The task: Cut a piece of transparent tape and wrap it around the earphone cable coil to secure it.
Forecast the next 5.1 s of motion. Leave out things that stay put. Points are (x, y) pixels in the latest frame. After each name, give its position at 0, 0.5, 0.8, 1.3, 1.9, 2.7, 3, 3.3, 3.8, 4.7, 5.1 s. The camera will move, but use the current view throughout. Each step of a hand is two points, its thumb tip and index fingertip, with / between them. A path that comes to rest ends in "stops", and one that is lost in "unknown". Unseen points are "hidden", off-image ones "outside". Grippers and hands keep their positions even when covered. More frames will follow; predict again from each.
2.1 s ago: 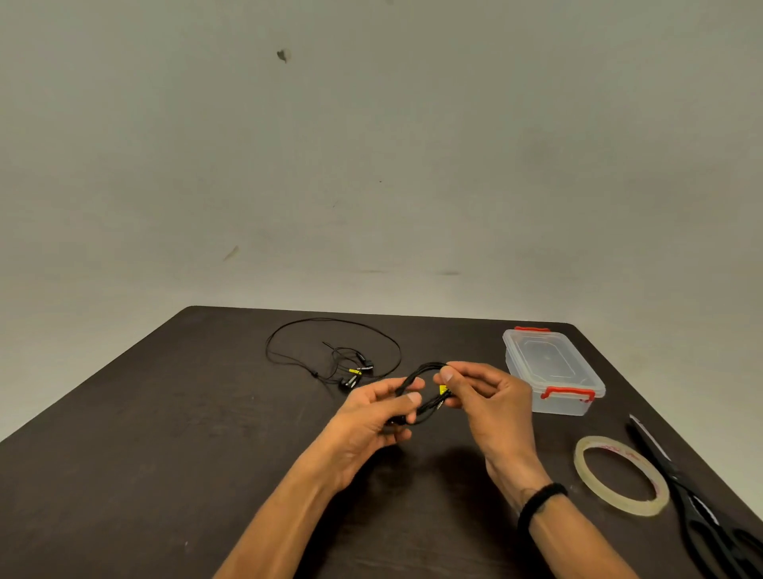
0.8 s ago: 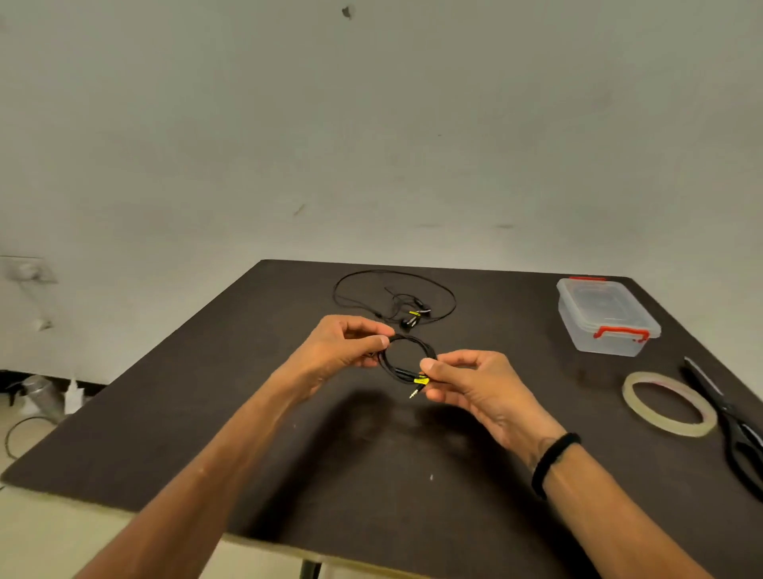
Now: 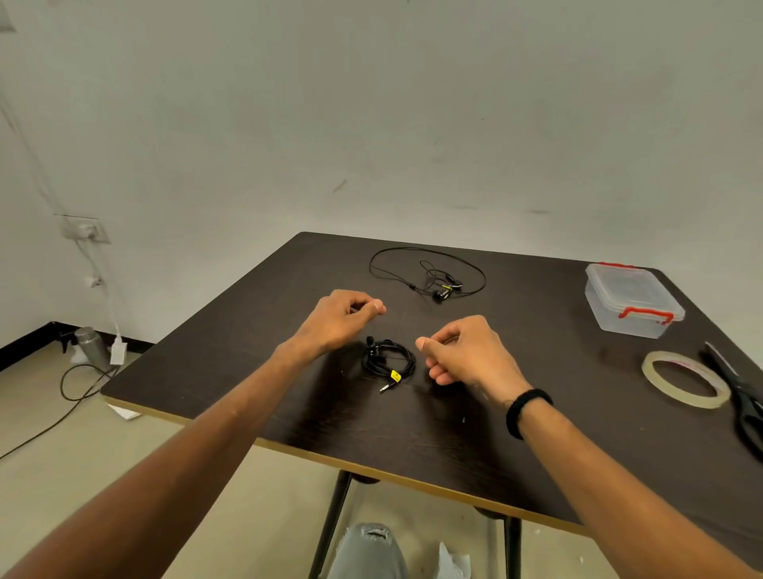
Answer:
black scissors: (740, 394) (740, 394) (740, 394) (740, 394) (740, 394) (740, 394) (740, 394) (740, 394) outside (729, 385) (715, 384)
left hand: (381, 302)/(384, 312) (400, 303)/(401, 308) (486, 349)/(490, 348) (572, 371)/(578, 373) (658, 385)/(629, 358) (642, 370)/(638, 371) (625, 368)/(622, 372) (592, 362)/(589, 367) (595, 363)/(598, 360) (598, 360)/(600, 357) (602, 361)/(604, 355)
right hand: (418, 338)/(426, 350) (445, 337)/(450, 346) (485, 351)/(490, 362) (580, 379)/(576, 385) (678, 395)/(680, 366) (674, 396)/(671, 373) (686, 399)/(679, 380) (698, 407)/(686, 385) outside outside/(750, 371) (744, 411)/(723, 363)

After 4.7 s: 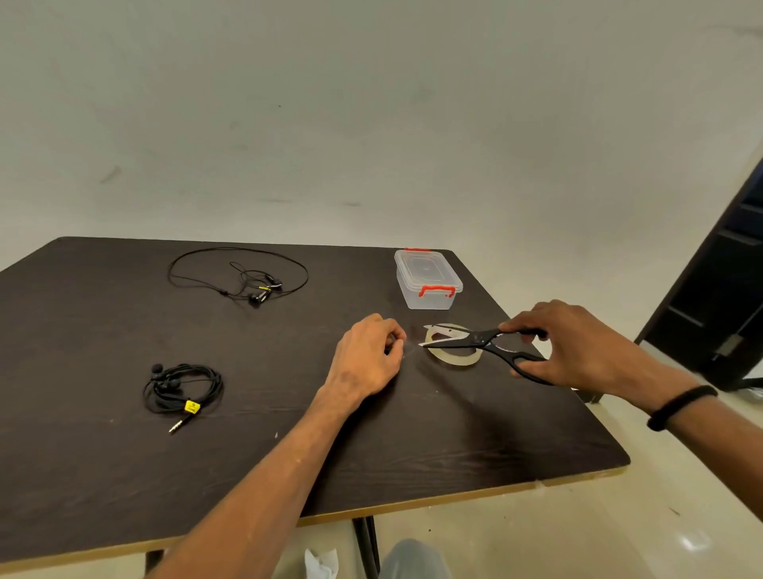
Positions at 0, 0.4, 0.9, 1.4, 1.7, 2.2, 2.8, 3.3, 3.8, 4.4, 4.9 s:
black scissors: (483, 343) (472, 343) (473, 344) (474, 349) (472, 358) (470, 387) (491, 399) stops
small piece of transparent tape: hidden hidden hidden hidden (406, 340) (399, 342) (388, 346) (331, 400) (308, 406) (233, 408) (208, 349)
left hand: (401, 339)/(403, 336) (404, 339)/(406, 334) (403, 339)/(406, 334) (402, 340)/(405, 336) (398, 337)/(400, 335) (384, 325)/(385, 320) (381, 350)/(378, 348) (326, 402)/(305, 386) (295, 410)/(305, 394) (130, 414)/(141, 392) (193, 391)/(197, 385)
right hand: (510, 368)/(496, 327) (495, 360)/(481, 324) (497, 353)/(482, 328) (501, 353)/(485, 334) (497, 362)/(485, 341) (498, 407)/(482, 376) (486, 398)/(472, 372) (342, 416)/(331, 374) (315, 417)/(328, 406) (250, 406)/(265, 401) (225, 347)/(222, 345)

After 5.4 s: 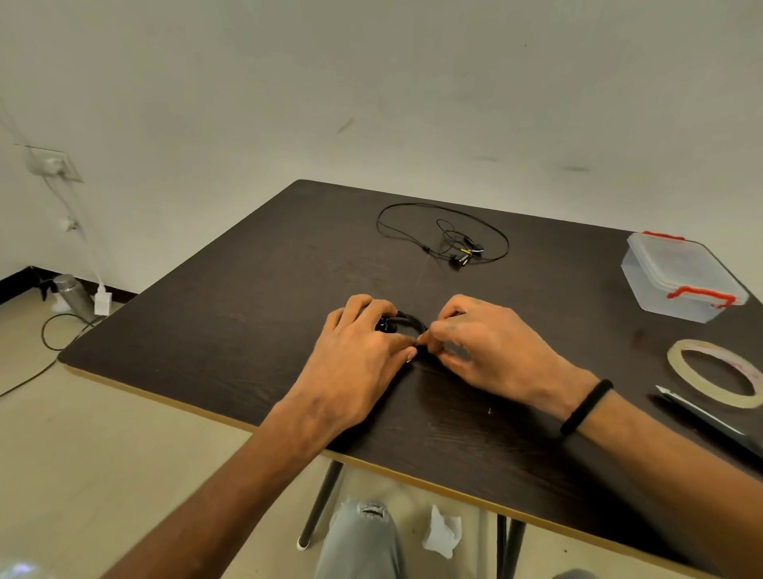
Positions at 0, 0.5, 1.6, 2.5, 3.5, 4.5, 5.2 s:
black wired earphones with yellow tag: (403, 326) (414, 324) (564, 338) (635, 373) (697, 403) (730, 420) (737, 429)
small piece of transparent tape: (420, 340) hidden hidden hidden (669, 327) (716, 344) (690, 350)
left hand: (413, 349)/(417, 333) (416, 354)/(403, 337) (622, 279)/(619, 326) (686, 308)/(703, 371) (755, 345)/outside outside (762, 358)/outside
right hand: (438, 353)/(426, 346) (434, 356)/(428, 348) (614, 311)/(626, 303) (661, 366)/(689, 331) (760, 354)/outside outside outside

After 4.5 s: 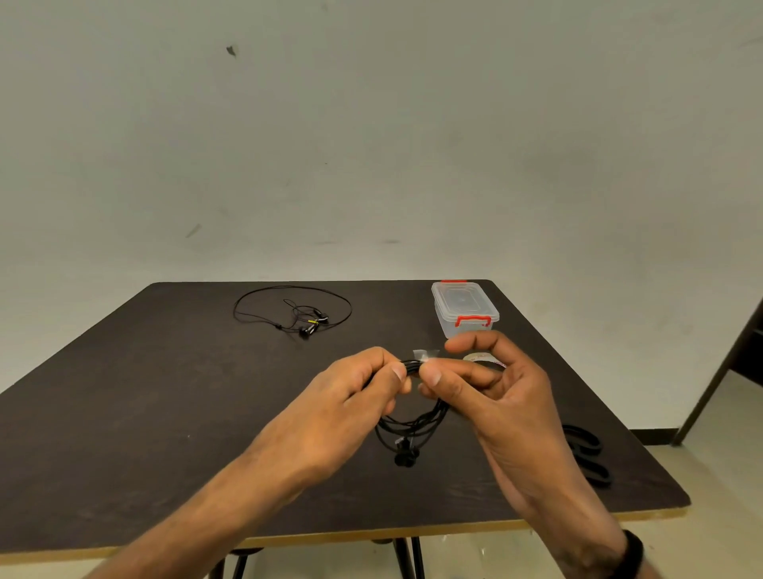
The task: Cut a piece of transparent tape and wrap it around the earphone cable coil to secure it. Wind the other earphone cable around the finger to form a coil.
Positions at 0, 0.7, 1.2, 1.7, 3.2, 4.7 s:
black wired earphones with yellow tag: (411, 404) (419, 408) (411, 413) (401, 402) (276, 369) (177, 424)
small piece of transparent tape: (424, 356) (415, 363) (414, 364) (413, 365) hidden (208, 416)
left hand: (404, 360)/(413, 400) (405, 360)/(417, 395) (404, 363)/(413, 389) (390, 360)/(400, 402) (215, 380)/(237, 390) (302, 365)/(294, 350)
right hand: (432, 373)/(449, 339) (422, 377)/(443, 341) (434, 384)/(438, 358) (451, 341)/(448, 322) (265, 352)/(273, 349) (323, 367)/(322, 362)

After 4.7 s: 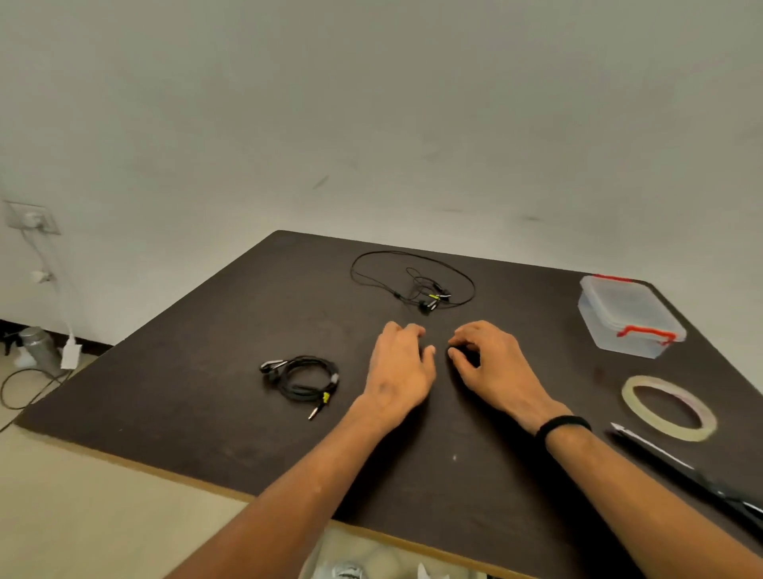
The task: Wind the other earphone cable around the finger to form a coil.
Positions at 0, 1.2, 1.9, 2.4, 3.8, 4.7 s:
black wired earphones with yellow tag: (417, 284) (433, 304) (436, 307) (412, 291) (436, 321) (397, 303)
left hand: (432, 346)/(422, 327) (513, 303)/(481, 330) (413, 249)/(407, 269) (455, 308)/(458, 291) (413, 258)/(415, 226) (487, 275)/(471, 295)
right hand: (453, 353)/(451, 346) (548, 265)/(545, 250) (511, 293)/(528, 285) (461, 327)/(472, 313) (512, 282)/(500, 301) (492, 295)/(492, 284)

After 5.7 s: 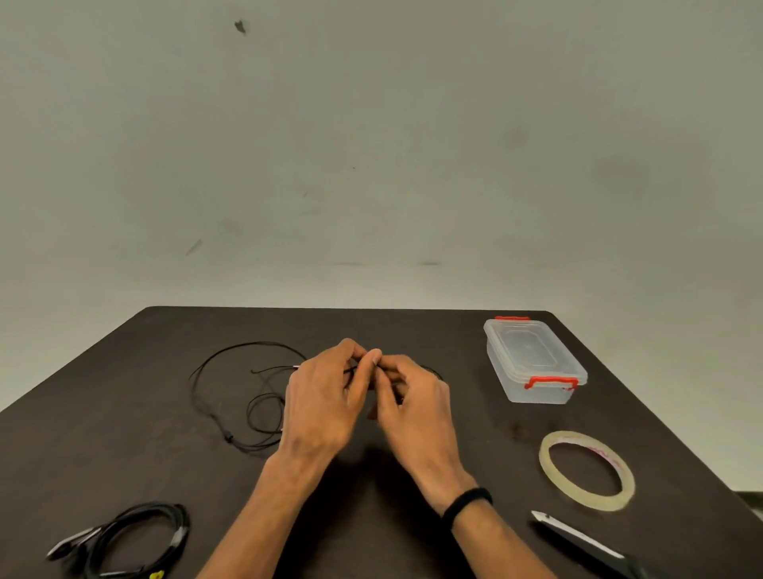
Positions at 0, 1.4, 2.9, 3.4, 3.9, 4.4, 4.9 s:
black wired earphones with yellow tag: (274, 392) (268, 399) (277, 423) (292, 448) (313, 417) (304, 450) (333, 435)
left hand: (376, 350)/(368, 367) (373, 359)/(369, 373) (360, 390)/(358, 402) (389, 359)/(366, 370) (357, 341)/(332, 363) (362, 362)/(340, 386) (363, 370)/(334, 389)
right hand: (379, 367)/(367, 361) (380, 374)/(376, 344) (399, 379)/(391, 376) (401, 378)/(390, 370) (360, 400)/(392, 334) (380, 378)/(366, 394) (350, 397)/(354, 369)

